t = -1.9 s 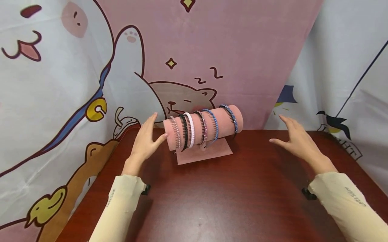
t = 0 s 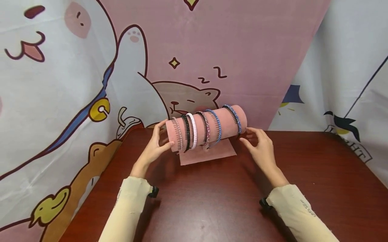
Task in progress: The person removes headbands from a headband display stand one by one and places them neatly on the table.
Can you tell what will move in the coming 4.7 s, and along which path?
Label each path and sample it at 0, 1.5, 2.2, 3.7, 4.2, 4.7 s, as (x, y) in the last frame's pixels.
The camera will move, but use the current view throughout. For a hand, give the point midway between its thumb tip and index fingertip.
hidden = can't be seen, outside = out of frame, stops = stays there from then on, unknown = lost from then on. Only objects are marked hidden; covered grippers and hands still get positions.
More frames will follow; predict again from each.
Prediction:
black headband with blue beads: (236, 118) (239, 117) (243, 117) (253, 114) (258, 119) (261, 124)
right hand: (248, 134) (251, 129) (255, 126) (270, 123) (278, 127) (283, 130)

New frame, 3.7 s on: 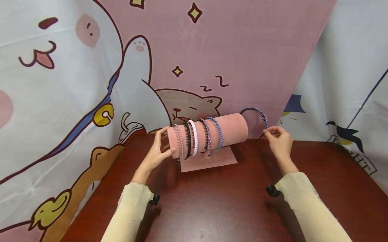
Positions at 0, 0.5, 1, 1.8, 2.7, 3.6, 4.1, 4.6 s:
black headband with blue beads: (254, 122) (259, 127) (262, 131) (263, 139) (262, 147) (261, 151) stops
right hand: (271, 130) (279, 135) (284, 138) (285, 146) (282, 152) (282, 156) stops

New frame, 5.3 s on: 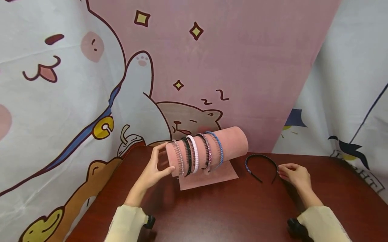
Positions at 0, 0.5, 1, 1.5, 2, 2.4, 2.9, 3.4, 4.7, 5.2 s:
light blue twisted headband: (219, 146) (219, 146) (219, 146) (219, 146) (219, 146) (219, 146) (220, 146) (226, 142) (246, 134) (252, 132)
right hand: (284, 166) (280, 164) (264, 162) (242, 161) (224, 168) (221, 167) (223, 166) (234, 159) (264, 143) (270, 139)

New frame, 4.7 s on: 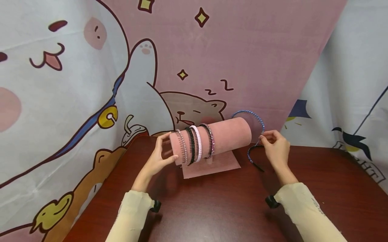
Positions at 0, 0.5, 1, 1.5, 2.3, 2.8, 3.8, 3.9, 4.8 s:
light blue twisted headband: (250, 126) (255, 124) (264, 123) (272, 127) (287, 138) (289, 140) (303, 142) (306, 142) (302, 149)
right hand: (267, 135) (273, 131) (283, 132) (289, 137) (300, 146) (305, 148) (324, 150) (325, 149) (302, 155)

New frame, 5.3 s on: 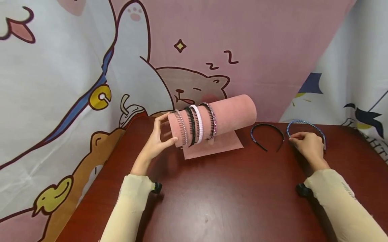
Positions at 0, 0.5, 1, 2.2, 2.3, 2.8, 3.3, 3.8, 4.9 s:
right hand: (296, 137) (293, 139) (292, 139) (288, 134) (287, 133) (275, 132) (257, 135) (235, 139) (215, 141)

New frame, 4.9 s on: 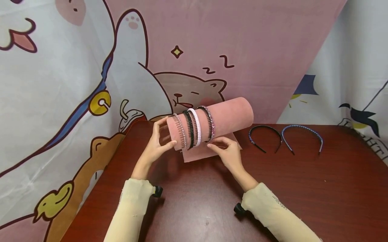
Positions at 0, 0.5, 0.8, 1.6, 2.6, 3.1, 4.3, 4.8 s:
black toothed headband with pink beads: (210, 122) (211, 123) (212, 122) (213, 122) (218, 121) (227, 118) (240, 114) (247, 113)
right hand: (214, 143) (213, 142) (214, 143) (215, 144) (225, 138) (234, 133) (248, 129) (255, 128)

